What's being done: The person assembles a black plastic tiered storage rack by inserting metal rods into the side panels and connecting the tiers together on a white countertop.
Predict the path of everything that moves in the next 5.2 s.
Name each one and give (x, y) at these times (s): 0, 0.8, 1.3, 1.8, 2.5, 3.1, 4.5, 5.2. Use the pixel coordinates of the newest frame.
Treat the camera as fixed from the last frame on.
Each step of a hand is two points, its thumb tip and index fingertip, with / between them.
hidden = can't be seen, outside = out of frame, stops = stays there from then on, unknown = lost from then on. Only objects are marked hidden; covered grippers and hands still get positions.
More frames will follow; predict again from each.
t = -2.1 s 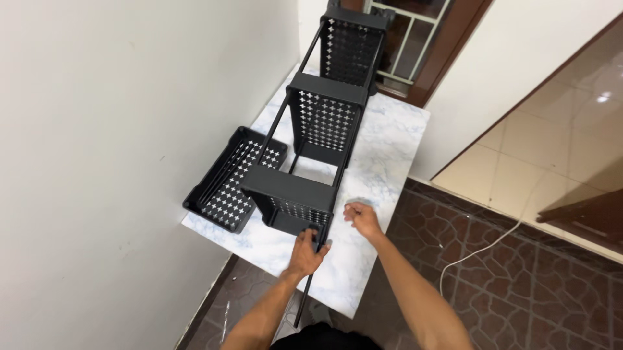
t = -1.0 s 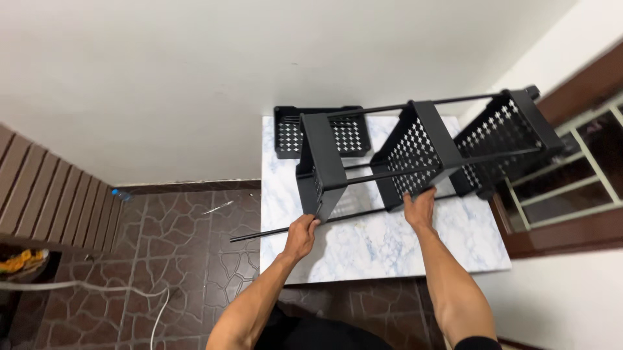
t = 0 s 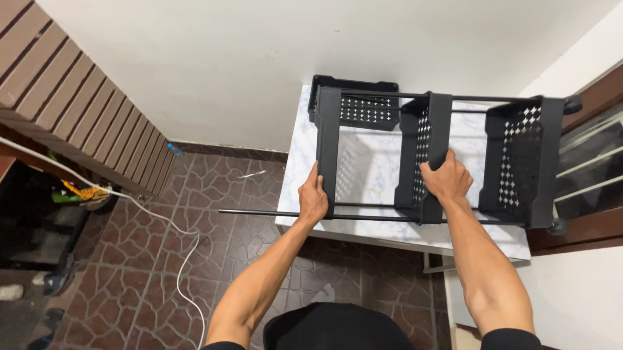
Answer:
black tiered storage rack: (428, 157) (421, 155) (419, 149) (416, 152) (396, 147) (381, 149) (386, 145) (386, 145)
black metal rod: (270, 213) (273, 203) (272, 204) (273, 210) (293, 212) (288, 215) (296, 206) (292, 207)
left hand: (319, 178)/(318, 162) (321, 164)/(321, 154) (322, 164)/(325, 155) (328, 163)/(325, 155) (332, 168)/(323, 174) (325, 177)/(319, 187) (290, 204)/(288, 211) (289, 200)/(289, 205)
right hand: (426, 165)/(445, 154) (418, 153)/(435, 150) (419, 149)/(437, 145) (419, 151)/(442, 141) (393, 181)/(421, 182) (342, 207)/(328, 222) (333, 203)/(333, 198) (331, 201)/(332, 200)

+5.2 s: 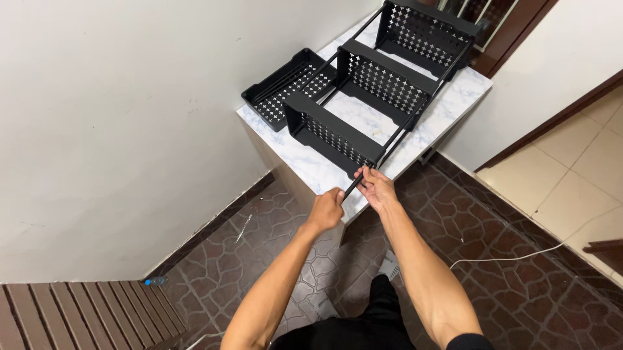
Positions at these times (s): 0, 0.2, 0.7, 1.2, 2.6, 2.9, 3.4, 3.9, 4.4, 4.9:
left hand: (344, 191)/(343, 197) (349, 196)/(340, 198) (342, 192)/(344, 205) (344, 196)/(341, 204) (344, 200)/(336, 204) stops
right hand: (366, 166)/(364, 166) (366, 165)/(362, 163) (361, 174)/(359, 168) (361, 170)/(360, 170) (362, 171)/(356, 169) (358, 177)/(355, 174) (355, 179)/(349, 174) stops

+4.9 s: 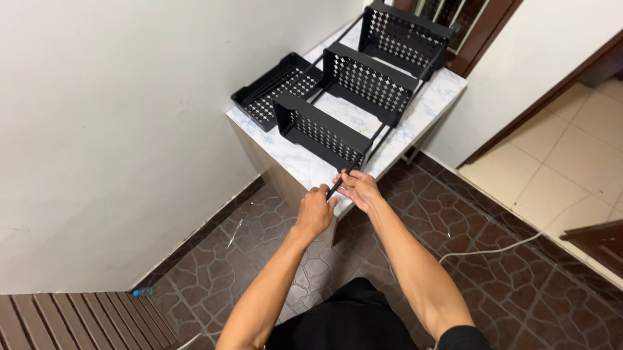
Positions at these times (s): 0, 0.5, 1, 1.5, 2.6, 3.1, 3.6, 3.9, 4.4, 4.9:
left hand: (334, 197)/(328, 193) (332, 196)/(328, 190) (332, 198)/(329, 196) (331, 197)/(329, 196) (334, 195)/(334, 190) (333, 194)/(331, 194) (328, 204)/(330, 197) (333, 202)/(329, 193) (331, 200)/(325, 201) (314, 206)/(313, 209)
right hand: (344, 175)/(342, 173) (346, 176)/(343, 173) (346, 175)/(342, 173) (346, 175)/(343, 172) (345, 175)/(340, 171) (346, 175)/(342, 174) (346, 188)/(344, 173) (344, 186)/(336, 180) (345, 188)/(337, 184) (349, 188)/(335, 185)

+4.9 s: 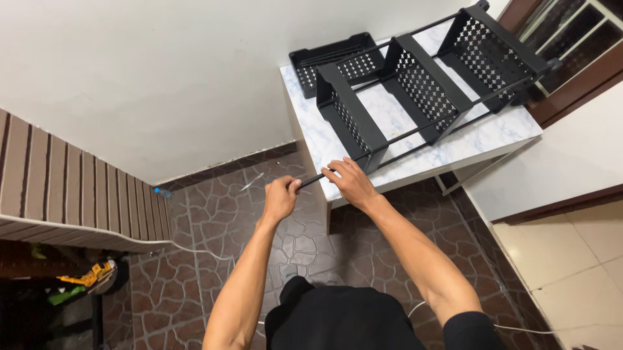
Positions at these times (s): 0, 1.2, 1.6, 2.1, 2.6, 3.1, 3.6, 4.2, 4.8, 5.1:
left hand: (298, 182)/(298, 185) (302, 185)/(300, 185) (301, 181)/(298, 191) (307, 184)/(301, 189) (310, 185)/(306, 188) (311, 186)/(309, 184) (316, 194)/(317, 183) (309, 191)/(317, 177) (312, 187)/(317, 179) (313, 187)/(315, 179)
right hand: (338, 180)/(325, 171) (347, 165)/(354, 171) (351, 165)/(345, 161) (349, 165)/(346, 162) stops

